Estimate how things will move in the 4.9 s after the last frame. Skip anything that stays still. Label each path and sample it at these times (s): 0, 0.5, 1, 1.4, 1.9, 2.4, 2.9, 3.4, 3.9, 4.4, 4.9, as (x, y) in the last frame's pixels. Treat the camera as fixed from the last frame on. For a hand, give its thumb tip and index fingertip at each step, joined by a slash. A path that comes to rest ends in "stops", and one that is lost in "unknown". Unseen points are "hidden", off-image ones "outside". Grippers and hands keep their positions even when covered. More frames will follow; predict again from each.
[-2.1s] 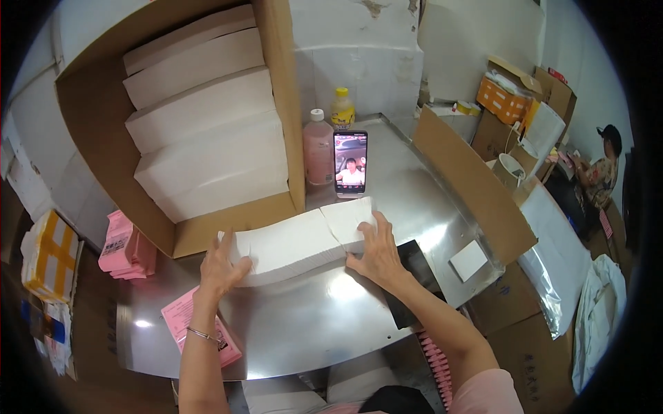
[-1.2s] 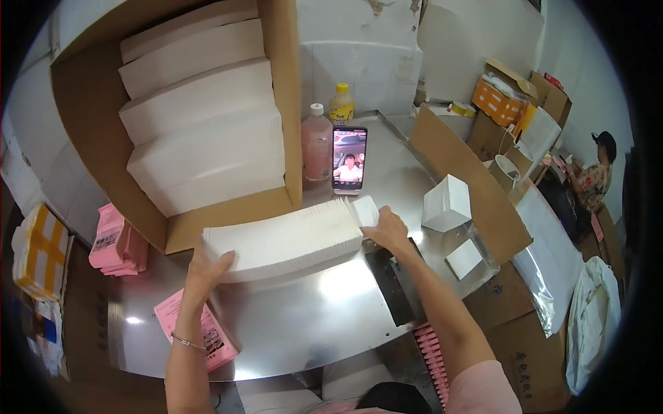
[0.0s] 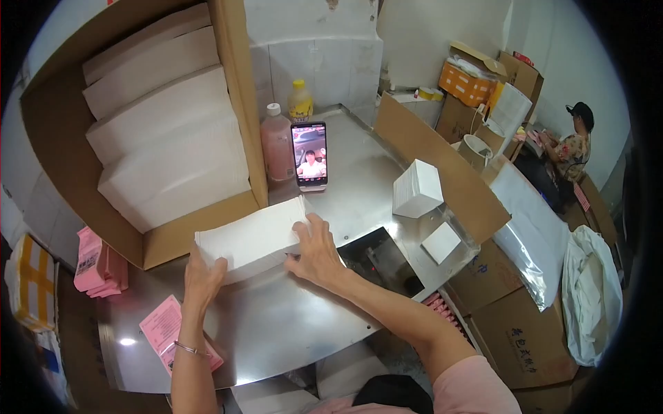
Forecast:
white tissue stack: (417, 188) (417, 188) (417, 188) (417, 188) (431, 202) (438, 214) (431, 214) stops
white tissue stack: (350, 203) (388, 182) (388, 182) (388, 182) (400, 199) (415, 195) (416, 189) stops
white tissue stack: (278, 230) (273, 237) (297, 210) (342, 195) (365, 205) (388, 180) (393, 174) stops
white tissue stack: (225, 252) (218, 254) (244, 254) (268, 247) (337, 199) (374, 160) (378, 154) stops
thin white tissue stack: (441, 242) (441, 242) (441, 242) (441, 242) (441, 242) (441, 242) (448, 247) (474, 237) (439, 205) hidden hidden
pink printed tissue pouch: (175, 337) (175, 337) (175, 337) (175, 337) (175, 337) (175, 337) (175, 337) (175, 337) (181, 342) (175, 330) (314, 303)
small white tissue bundle: hidden hidden hidden hidden hidden hidden hidden hidden hidden (437, 200) (323, 305)
left hand: (218, 260)/(198, 239) (215, 255)/(191, 244) (250, 260)/(204, 232) (273, 250)/(261, 228) (315, 203)/(323, 210) (352, 158)/(346, 165) (364, 168)/(351, 163) unknown
right hand: (291, 257)/(297, 227) (356, 229)/(346, 201) (311, 239)/(316, 208) (369, 219)/(367, 196) (440, 207)/(431, 200) (457, 235)/(448, 222) (421, 273)/(434, 258) (477, 244)/(479, 238) (426, 221)/(428, 209) (428, 219)/(428, 206) (329, 314)/(320, 305)

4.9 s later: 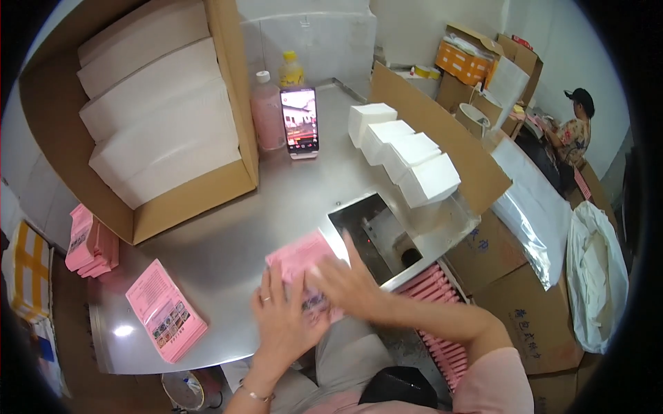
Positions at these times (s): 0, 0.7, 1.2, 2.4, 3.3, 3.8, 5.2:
pink printed tissue pouch: (307, 274) (313, 282) (289, 287) (318, 284) (374, 245) (374, 245) hidden
pink printed tissue pouch: (165, 310) (165, 310) (165, 310) (165, 310) (165, 310) (244, 278) (318, 277)
left hand: (323, 312)/(297, 275) (313, 312)/(318, 288) (311, 308)/(283, 285) (322, 304)/(308, 288) (218, 323)/(217, 316) (235, 296)/(230, 276) (330, 297)/(309, 276)
right hand: (322, 286)/(312, 277) (343, 136)/(314, 120) (420, 191)/(425, 175) (433, 188)/(430, 171) (397, 221)/(395, 210) (420, 189)/(423, 183) (431, 195)/(430, 182)

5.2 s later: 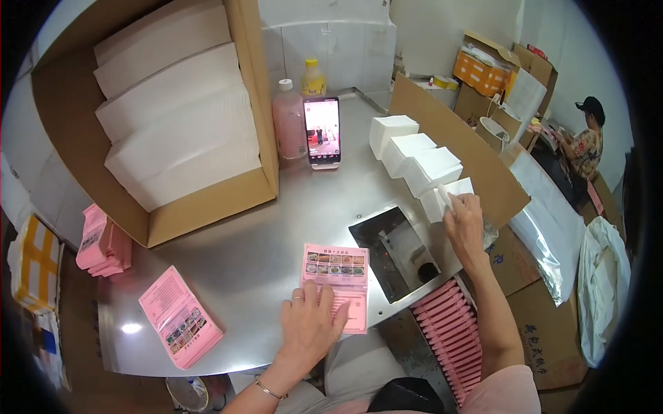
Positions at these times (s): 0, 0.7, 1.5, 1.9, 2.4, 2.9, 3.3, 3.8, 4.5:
pink printed tissue pouch: (335, 289) (386, 254) (418, 279) hidden hidden hidden hidden hidden hidden
pink printed tissue pouch: (179, 317) (179, 317) (362, 298) (362, 300) (347, 266) (330, 293) (358, 301) (385, 253) (417, 267)
pink printed tissue pouch: hidden hidden (180, 319) (180, 319) (180, 319) (180, 319) (180, 319) (180, 319) (294, 295)
small white tissue bundle: hidden hidden hidden hidden hidden (453, 192) (402, 233) hidden hidden
left hand: (345, 309)/(325, 288) (320, 343)/(329, 315) (356, 320)/(355, 313) (365, 317)/(361, 312) (364, 316)/(345, 272) (350, 310)/(331, 285) (353, 323)/(346, 295) (316, 334)/(316, 299) (293, 318)/(285, 294)
right hand: (450, 208)/(450, 196) (390, 261)/(388, 256) (445, 204)/(450, 191) (451, 207)/(450, 190) (350, 287)/(348, 280) (439, 208)/(444, 197) (412, 262)/(407, 246) (385, 257)/(383, 249) (451, 210)/(449, 201)

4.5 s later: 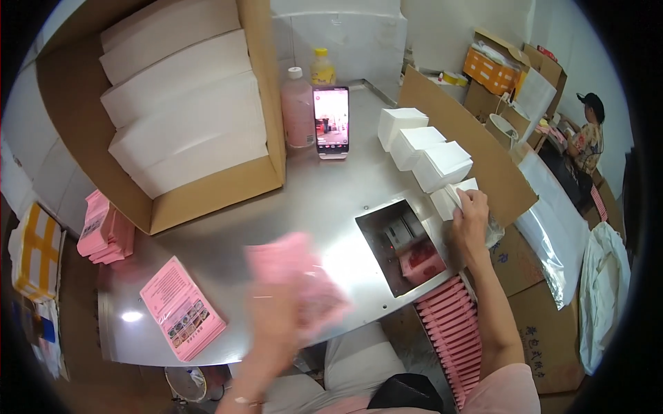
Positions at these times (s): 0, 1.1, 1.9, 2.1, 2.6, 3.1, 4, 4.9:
pink printed tissue pouch: (297, 287) (333, 281) (393, 249) (412, 256) (412, 256) hidden hidden hidden
pink printed tissue pouch: (181, 308) (181, 308) (181, 308) (181, 308) (347, 288) (337, 268) (346, 285) (344, 265)
left hand: (294, 311)/(288, 285) (353, 306)/(325, 278) (336, 328)/(341, 298) (239, 338)/(235, 328) (336, 320)/(339, 303) (357, 308)/(343, 264) (345, 313)/(339, 277) (354, 312)/(348, 266)
right hand: (457, 206)/(456, 196) (452, 209)/(451, 200) (390, 254)/(387, 245) (424, 228)/(425, 214) (457, 214)/(454, 196) (349, 298)/(342, 287) (384, 310)/(368, 296) (343, 280)/(331, 260)

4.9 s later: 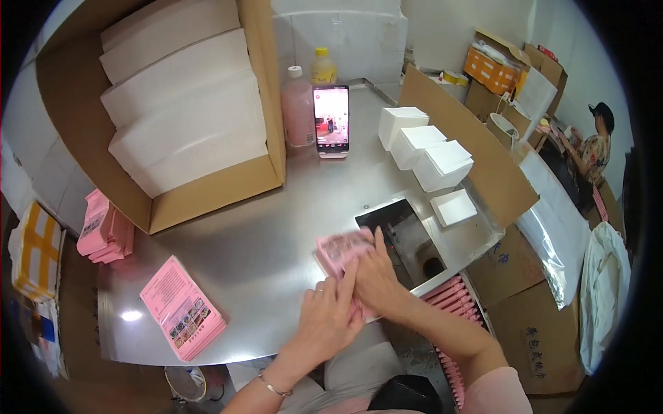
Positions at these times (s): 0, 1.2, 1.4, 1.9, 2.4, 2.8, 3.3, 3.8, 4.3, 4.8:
white tissue stack: (454, 208) (454, 208) (454, 208) (454, 208) (438, 222) hidden hidden hidden hidden hidden
pink printed tissue pouch: (346, 264) (422, 278) hidden hidden hidden hidden hidden hidden hidden hidden
pink printed tissue pouch: (182, 307) (293, 281) (344, 287) (333, 265) (325, 283) (341, 286) (342, 286) (348, 295) (359, 257) (345, 274)
small white tissue bundle: hidden hidden hidden hidden hidden (449, 153) (446, 154) (385, 228) (358, 252) (340, 304)
left hand: (356, 310)/(351, 265) (292, 300)/(295, 284) (336, 307)/(338, 289) (353, 308)/(338, 271) (340, 303)/(322, 281) (347, 305)/(332, 284) (348, 304)/(333, 288) (346, 320)/(339, 287) (345, 320)/(341, 279) (341, 313)/(331, 270)
right hand: (345, 279)/(334, 259) (450, 213)/(452, 212) (456, 215)/(456, 202) (346, 298)/(339, 283) (430, 241)/(436, 235) (456, 166)/(455, 153) (438, 172)/(439, 163) (405, 249)/(395, 233) (366, 262)/(355, 242) (348, 312)/(331, 294)

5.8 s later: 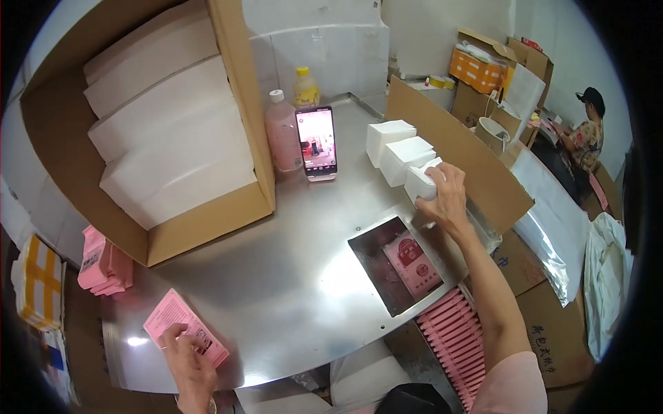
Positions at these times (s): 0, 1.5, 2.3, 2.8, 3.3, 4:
white tissue stack: (424, 181) (443, 201) stops
pink printed tissue pouch: (184, 330) (339, 298) (345, 301) (348, 300) (383, 270) (424, 284)
pink printed tissue pouch: hidden (186, 336) (186, 336) (186, 336) (186, 336) (252, 312)
small white tissue bundle: hidden hidden (448, 188) (351, 334) hidden hidden
left hand: (194, 355)/(195, 342) (350, 337)/(329, 301) (354, 328)/(330, 304) (346, 335)/(339, 295) (316, 352)/(320, 338) (254, 333)/(255, 327)
right hand: (423, 202)/(431, 174) (356, 329)/(344, 315) (437, 200)/(440, 203) (357, 340)/(340, 324) (389, 273)/(390, 269) (441, 202)/(444, 204)

